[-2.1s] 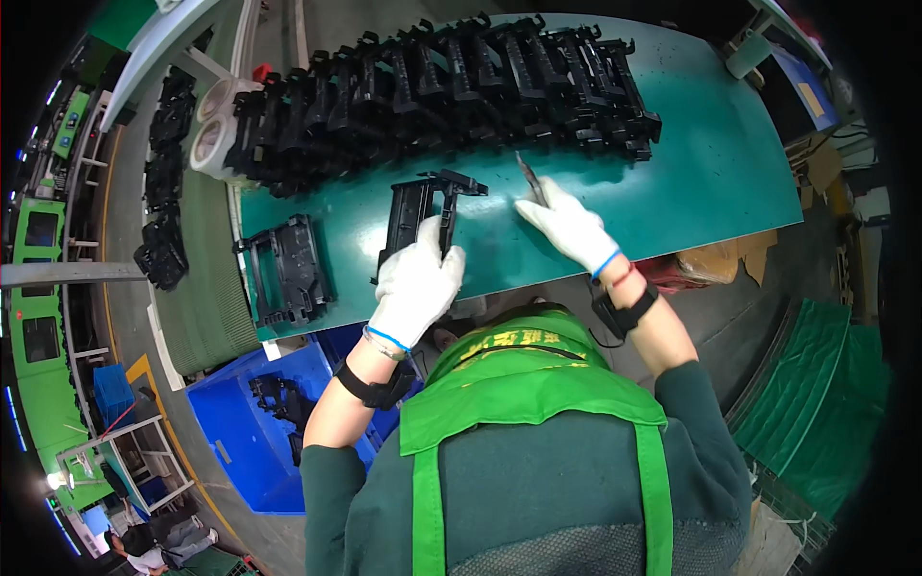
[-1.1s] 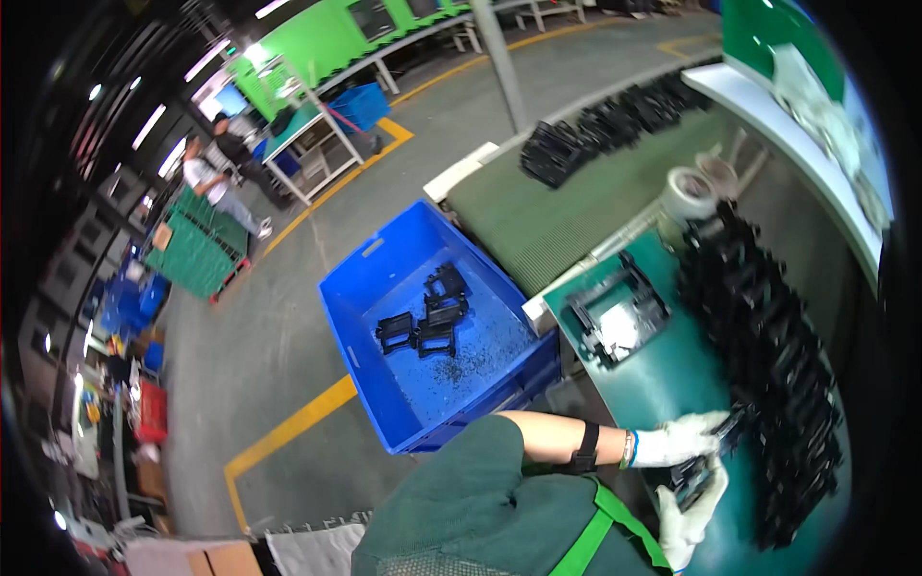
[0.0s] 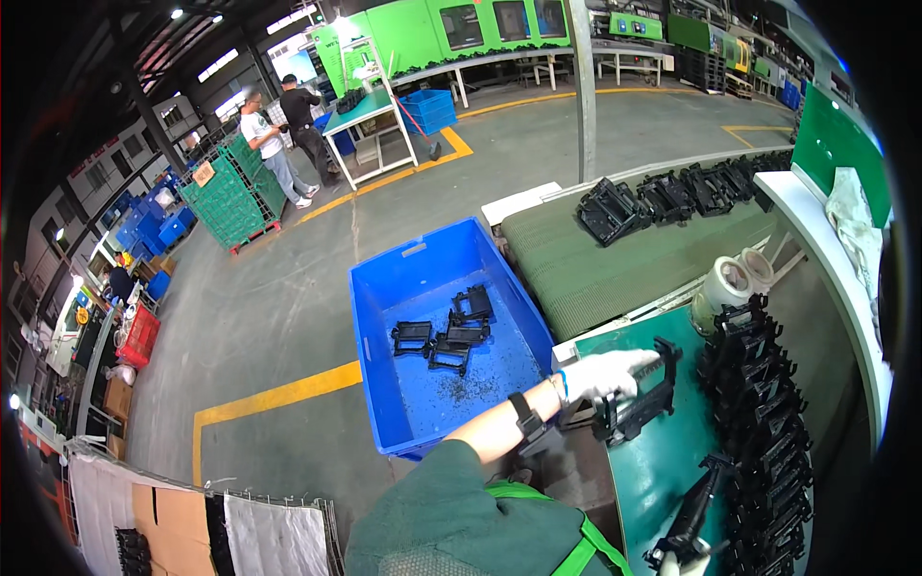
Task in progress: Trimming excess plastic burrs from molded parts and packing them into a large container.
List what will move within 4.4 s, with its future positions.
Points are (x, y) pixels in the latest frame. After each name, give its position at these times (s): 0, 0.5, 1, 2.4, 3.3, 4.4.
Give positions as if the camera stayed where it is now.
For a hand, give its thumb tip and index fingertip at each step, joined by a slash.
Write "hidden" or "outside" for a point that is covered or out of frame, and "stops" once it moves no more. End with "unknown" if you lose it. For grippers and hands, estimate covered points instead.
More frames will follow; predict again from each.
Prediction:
metal cutting pliers: hidden hidden hidden outside (687, 537) (692, 556)
black molded plastic frame: (694, 511) hidden hidden outside hidden hidden
black molded plastic frame: (637, 395) outside outside outside outside hidden
bunch of nested black plastic frames: (766, 511) (766, 511) (766, 511) (766, 511) (766, 511) (748, 564)
left hand: (633, 392)/(656, 354) outside/(723, 574) unknown

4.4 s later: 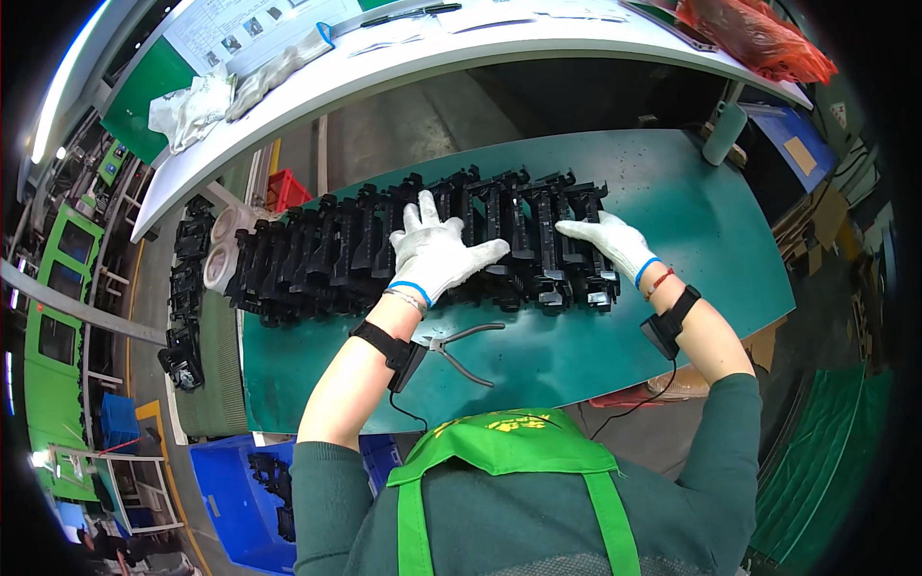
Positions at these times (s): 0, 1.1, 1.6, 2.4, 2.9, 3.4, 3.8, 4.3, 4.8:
bunch of nested black plastic frames: (526, 242) (539, 242) (537, 248) (540, 253) (564, 242) (411, 527) outside outside outside
left hand: (496, 249)/(449, 230) (489, 214)/(491, 221) (489, 223)/(490, 228) (497, 236)/(498, 237) (514, 270)/(504, 275) outside outside outside outside
right hand: (559, 226)/(586, 223) (592, 219)/(593, 220) (594, 224)/(594, 233) (580, 228)/(584, 237) (646, 226)/(631, 204) (428, 519)/(407, 497) outside outside outside

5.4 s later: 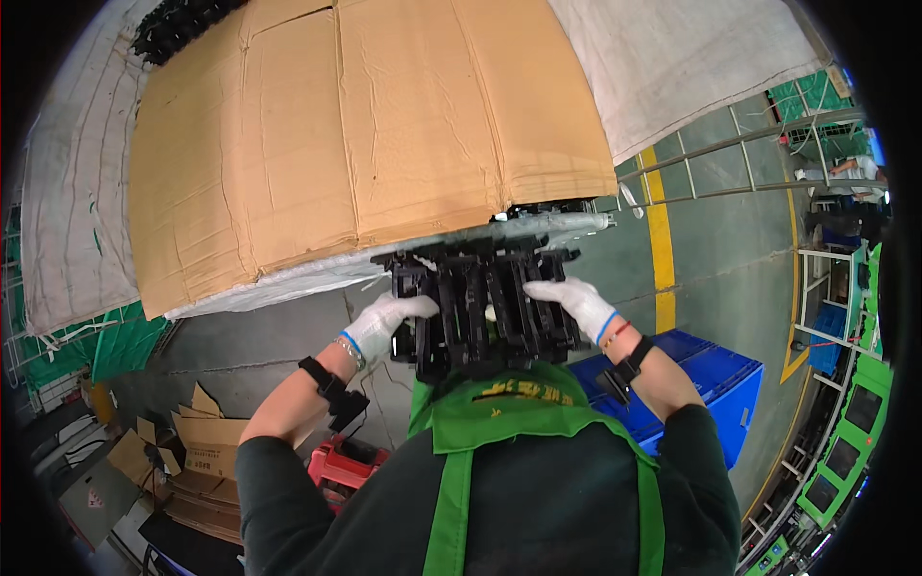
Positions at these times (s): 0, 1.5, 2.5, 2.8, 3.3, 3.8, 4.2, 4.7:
bunch of nested black plastic frames: (483, 307) outside outside outside outside outside outside outside
left hand: (433, 310)/(439, 301) outside outside outside outside outside outside outside
right hand: (531, 285)/(523, 291) outside outside outside outside outside outside outside

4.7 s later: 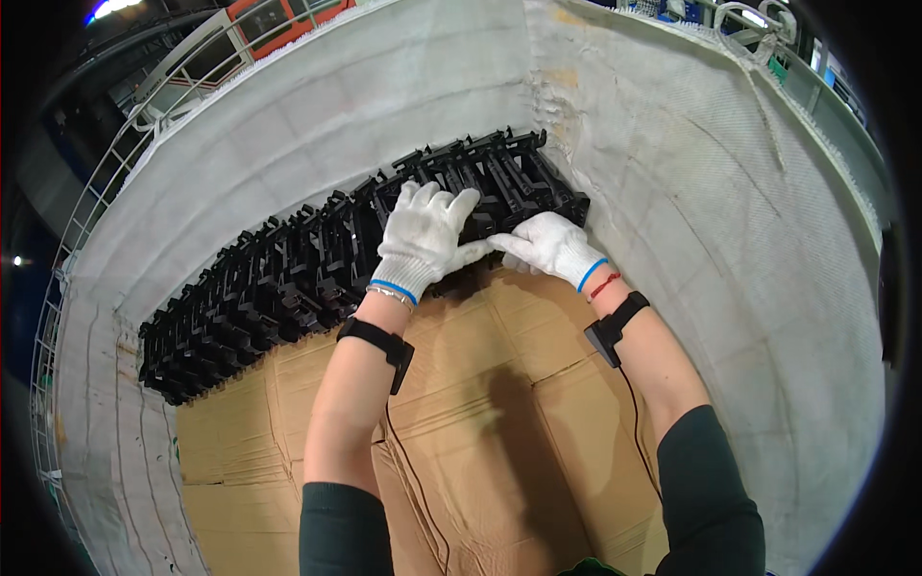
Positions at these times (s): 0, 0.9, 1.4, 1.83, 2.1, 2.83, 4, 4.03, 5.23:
bunch of nested black plastic frames: (490, 202) (460, 213) (473, 263) stops
left hand: (484, 253)/(470, 194) (376, 284)/(353, 238) outside unknown
right hand: (491, 249)/(518, 263) (447, 277)/(468, 295) (498, 474)/(494, 482) outside outside outside unknown

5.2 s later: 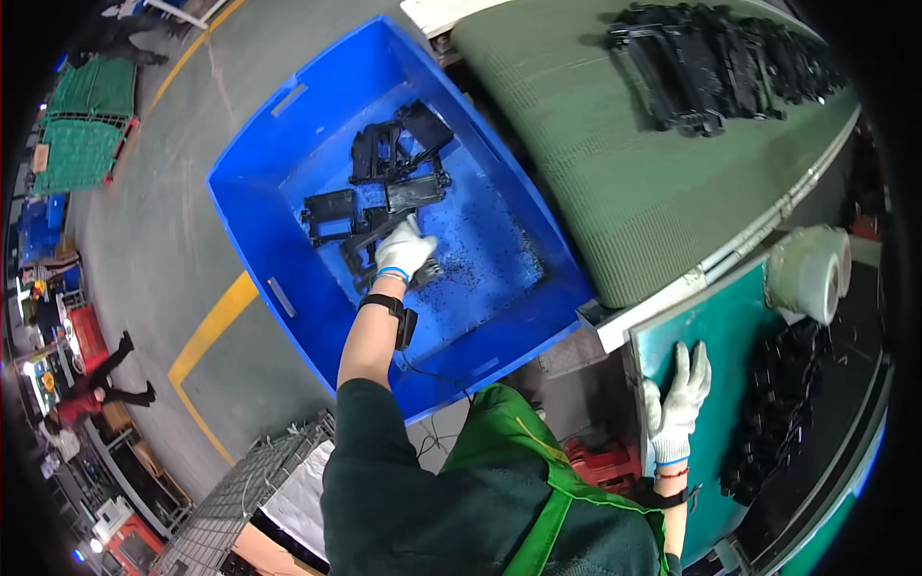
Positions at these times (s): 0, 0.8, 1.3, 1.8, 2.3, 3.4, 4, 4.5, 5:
black molded plastic frame: (382, 248) (400, 269) (323, 321) (606, 470) (678, 508) (666, 463) (690, 471) (704, 460) (701, 459)
black molded plastic frame: (403, 265) (415, 269) (364, 374) outside (700, 449) (734, 462) stops
left hand: (435, 242)/(410, 233) (442, 251)/(421, 256) (404, 318)/(371, 320) (638, 512)/(663, 484) (732, 369)/(728, 367) (665, 453)/(689, 420) (694, 477)/(705, 447) (682, 481)/(711, 451) (678, 480)/(709, 453)
right hand: (647, 383)/(683, 347) (655, 379)/(690, 348) (644, 362)/(681, 330) (639, 465)/(650, 446) (688, 520)/(692, 510) (674, 487)/(683, 471) (672, 495)/(689, 484) (681, 496)/(695, 489) (679, 486)/(700, 490)

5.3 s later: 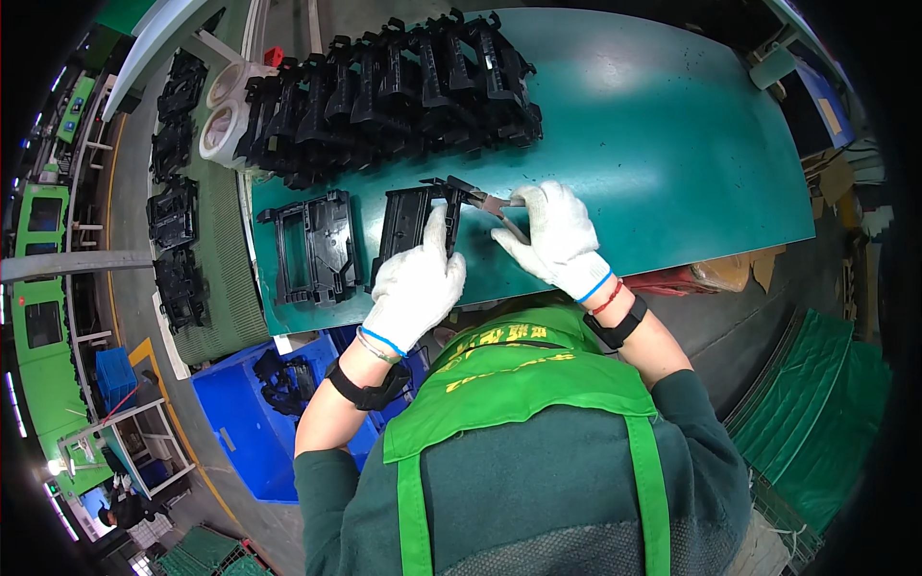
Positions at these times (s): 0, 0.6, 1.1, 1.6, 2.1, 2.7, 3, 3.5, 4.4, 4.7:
metal cutting pliers: (498, 210) (507, 216) (510, 237) (542, 196) (529, 250) (477, 300) (488, 299) (662, 235) (581, 118) (585, 125)
black molded plastic frame: (419, 228) (419, 232) (364, 238) (404, 238) (424, 228) (443, 245) (491, 235) (631, 189) (554, 82) (554, 86)
black molded plastic frame: (313, 249) (313, 249) (313, 249) (313, 249) (313, 249) (313, 249) (313, 249) (371, 265) (522, 80) (524, 66)
left hand: (455, 257)/(431, 207) (446, 260)/(424, 226) (307, 275)/(335, 262) (341, 273)/(369, 258) (355, 259)/(385, 244) (398, 244)/(429, 239) (365, 265)/(353, 245) (349, 275)/(337, 223) (533, 66)/(530, 60) (538, 93)/(521, 83)
right hand: (505, 231)/(519, 198) (503, 245)/(514, 234) (500, 262)/(517, 229) (514, 242)/(533, 218) (519, 266)/(533, 241) (496, 297)/(489, 270) (519, 298)/(496, 282) (627, 250)/(637, 223) (565, 131)/(574, 105) (578, 140)/(578, 108)

